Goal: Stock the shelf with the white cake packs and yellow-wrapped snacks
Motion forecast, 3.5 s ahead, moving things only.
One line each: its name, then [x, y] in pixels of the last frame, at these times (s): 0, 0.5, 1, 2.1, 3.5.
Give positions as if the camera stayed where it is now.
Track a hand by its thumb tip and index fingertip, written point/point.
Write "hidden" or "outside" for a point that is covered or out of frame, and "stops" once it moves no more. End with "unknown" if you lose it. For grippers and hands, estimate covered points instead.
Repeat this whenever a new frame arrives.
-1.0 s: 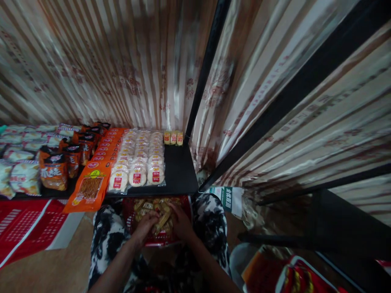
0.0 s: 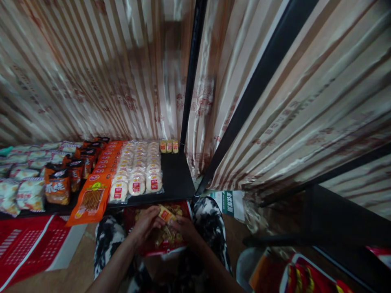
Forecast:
yellow-wrapped snack: [166, 216] [166, 209] [167, 210] [173, 200] [175, 177]
right hand: [170, 223]/[169, 227] [171, 217]/[170, 208] [174, 207]/[175, 202] [173, 203]/[174, 195] [178, 182]/[178, 177]

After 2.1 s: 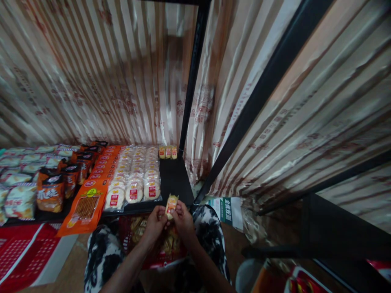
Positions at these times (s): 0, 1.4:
yellow-wrapped snack: [171, 207] [174, 183]
left hand: [171, 215]/[167, 212] [172, 190]/[172, 187]
right hand: [172, 210]/[173, 201] [176, 188]/[176, 182]

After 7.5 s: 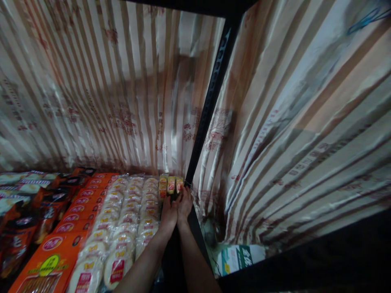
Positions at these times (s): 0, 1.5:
right hand: [182, 195]/[182, 187] [182, 207]/[180, 198]

